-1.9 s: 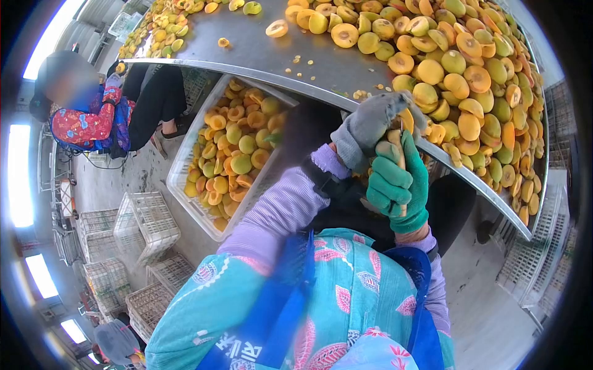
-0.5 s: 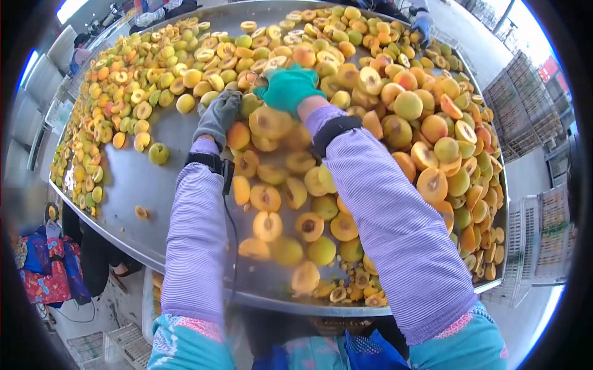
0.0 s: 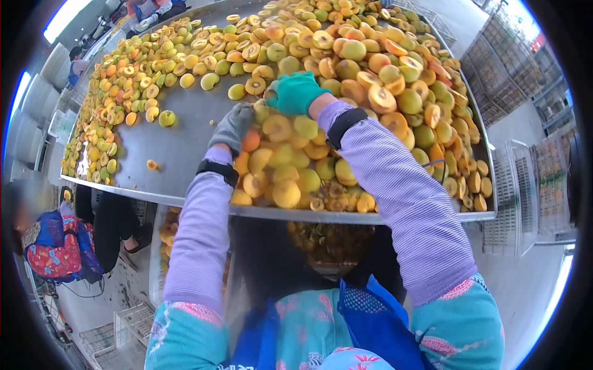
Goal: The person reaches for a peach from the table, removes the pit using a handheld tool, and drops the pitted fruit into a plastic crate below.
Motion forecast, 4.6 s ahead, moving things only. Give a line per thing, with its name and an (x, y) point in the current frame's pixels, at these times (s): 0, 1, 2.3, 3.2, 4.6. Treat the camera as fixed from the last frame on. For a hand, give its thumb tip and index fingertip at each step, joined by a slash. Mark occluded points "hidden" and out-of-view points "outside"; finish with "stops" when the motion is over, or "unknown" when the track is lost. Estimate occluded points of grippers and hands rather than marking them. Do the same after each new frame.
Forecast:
wooden-handled pitting tool: hidden hidden (334, 254) (328, 265) (300, 224)
orange peach half: hidden (293, 235) (322, 239) (329, 228) hidden
yellow peach half: hidden (233, 197) (233, 197) (233, 197) (282, 218)
left hand: (252, 111)/(251, 104) (281, 218)/(305, 201) (324, 231)/(327, 221) (331, 212)/(338, 212) (266, 206)/(292, 195)
right hand: (266, 102)/(276, 91) (309, 203)/(304, 202) (331, 258)/(335, 251) (327, 244)/(320, 266) (296, 237)/(305, 228)

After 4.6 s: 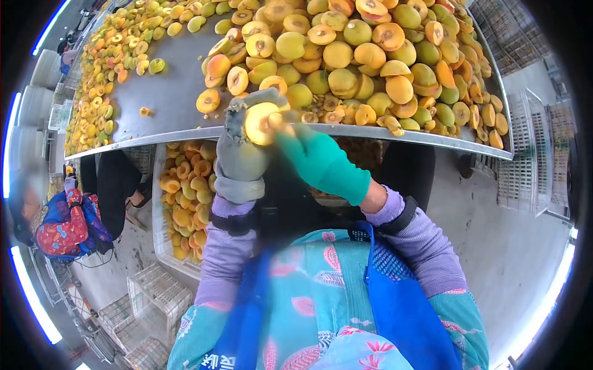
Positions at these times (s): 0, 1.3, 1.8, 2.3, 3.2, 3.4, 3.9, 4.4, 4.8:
wooden-handled pitting tool: (284, 129) (288, 179) (303, 143) (289, 142) (325, 166) (309, 169) (289, 136) (301, 147) (292, 184)
yellow peach half: (261, 123) (206, 167) hidden hidden hidden hidden hidden hidden hidden
yellow peach half: (208, 101) (208, 101) (210, 92) (280, 123) hidden hidden hidden hidden hidden
orange peach half: (240, 106) (240, 106) (240, 106) (240, 106) (240, 106) (243, 97) (280, 123) (296, 129) (260, 147)
left hand: (239, 105)/(271, 96) (189, 153)/(211, 145) (213, 90)/(214, 75) (260, 101)/(280, 101) (200, 158)/(193, 154) (241, 100)/(230, 94) (266, 105)/(284, 104) (277, 101)/(295, 103) (238, 119)/(268, 121)
right hand: (279, 143)/(292, 137) (301, 160)/(299, 200) (293, 143)/(295, 150) (279, 154)/(290, 143) (324, 140)/(315, 165) (305, 144)/(299, 169) (281, 147)/(291, 144) (290, 158)/(301, 147) (296, 154)/(297, 189)

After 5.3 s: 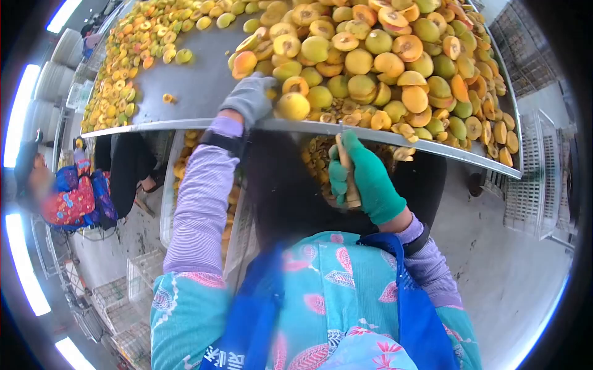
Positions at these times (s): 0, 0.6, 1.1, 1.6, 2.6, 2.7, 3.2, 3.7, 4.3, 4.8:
wooden-handled pitting tool: (346, 163) (315, 135) (321, 161) (351, 166) (318, 129) (324, 129) (319, 138) (317, 181) (294, 171) (337, 149)
orange peach half: (270, 92) (310, 118) (307, 124) hidden hidden hidden hidden hidden hidden hidden
yellow peach half: (294, 106) (294, 106) (294, 106) (306, 105) (304, 114) (302, 114) (308, 125) (313, 132) (293, 136) (189, 238)
left hand: (266, 94)/(264, 77) (299, 94)/(318, 100) (295, 103)/(313, 109) (308, 101)/(299, 87) (306, 109)/(305, 94) (305, 117)/(305, 100) (295, 108)/(300, 100) (305, 108)/(323, 117) (279, 113)/(304, 123) (190, 230)/(180, 224)
right hand: (349, 133)/(333, 156) (310, 141)/(313, 140) (322, 132)/(316, 162) (353, 138)/(340, 161) (314, 137)/(317, 139) (319, 139)/(322, 142) (318, 144)/(314, 152) (316, 142)/(307, 174) (295, 145)/(286, 171) (330, 119)/(322, 137)

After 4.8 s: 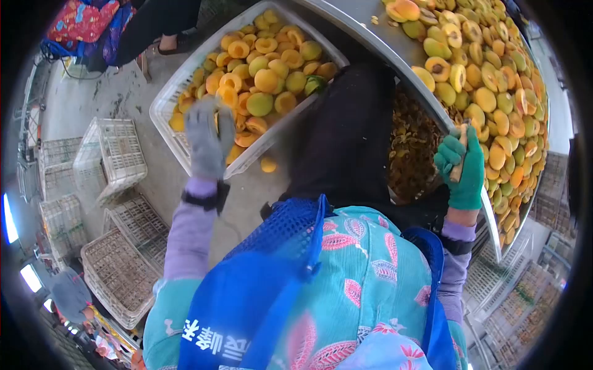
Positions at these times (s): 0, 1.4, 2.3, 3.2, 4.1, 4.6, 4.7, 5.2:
wooden-handled pitting tool: (461, 150) (459, 166) (469, 140) (478, 169) (472, 142) (468, 141) (469, 143) (471, 165)
yellow peach half: hidden (452, 91) (479, 130) (373, 66) hidden hidden hidden hidden
yellow peach half: hidden hidden hidden (490, 110) (488, 133) (482, 135) (487, 141) (494, 151)
left hand: (231, 112)/(221, 96) (434, 66)/(421, 48) (487, 113)/(480, 111) (383, 76)/(377, 50) (484, 127)/(484, 120) (483, 109)/(477, 115) (486, 114)/(483, 123) (494, 129)/(487, 138)
right hand: (471, 125)/(459, 132) (471, 150)/(453, 155) (470, 144)/(462, 137) (488, 155)/(474, 172) (472, 145)/(466, 141) (461, 147)/(462, 134) (459, 148)/(464, 135) (482, 146)/(473, 164)

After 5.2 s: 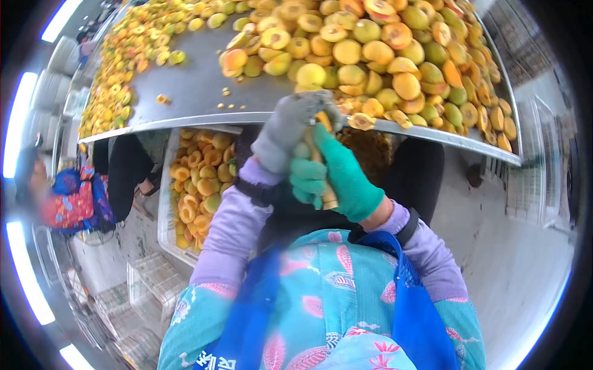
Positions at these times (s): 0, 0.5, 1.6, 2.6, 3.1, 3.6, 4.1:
wooden-handled pitting tool: (316, 155) (319, 139) (343, 136) (348, 147) (341, 141) (322, 134) (315, 159)
yellow peach half: hidden (298, 81) (326, 116) (299, 112) (317, 121) (323, 119) (318, 121)
left hand: (320, 95)/(335, 103) (186, 160)/(179, 160) (324, 111)/(323, 93) (284, 88)/(296, 91) (310, 101)/(318, 103) (305, 94)/(319, 103) (311, 102)/(326, 113)
right hand: (319, 124)/(312, 155) (325, 115)/(309, 151) (346, 119)/(331, 141) (350, 122)/(337, 154) (338, 147)/(343, 147) (315, 144)/(314, 137) (316, 128)/(304, 158)

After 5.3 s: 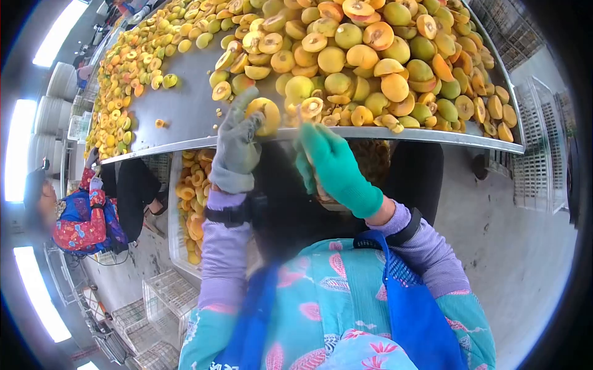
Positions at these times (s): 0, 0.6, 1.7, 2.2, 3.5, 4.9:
wooden-handled pitting tool: (307, 148) (303, 150) (311, 144) (312, 148) (323, 164) (310, 145)
yellow peach half: (263, 117) (288, 135) (304, 130) (313, 132) hidden hidden
yellow peach half: hidden hidden hidden hidden (219, 87) (298, 132)
left hand: (252, 108)/(255, 95) (285, 132)/(281, 117) (287, 115)/(300, 103) (292, 113)/(312, 114) (246, 100)/(236, 97) (298, 127)/(294, 109)
right hand: (304, 131)/(297, 150) (299, 156)/(306, 155) (306, 149)/(306, 147) (302, 154)/(302, 155) (321, 132)/(311, 161) (309, 149)/(317, 146)

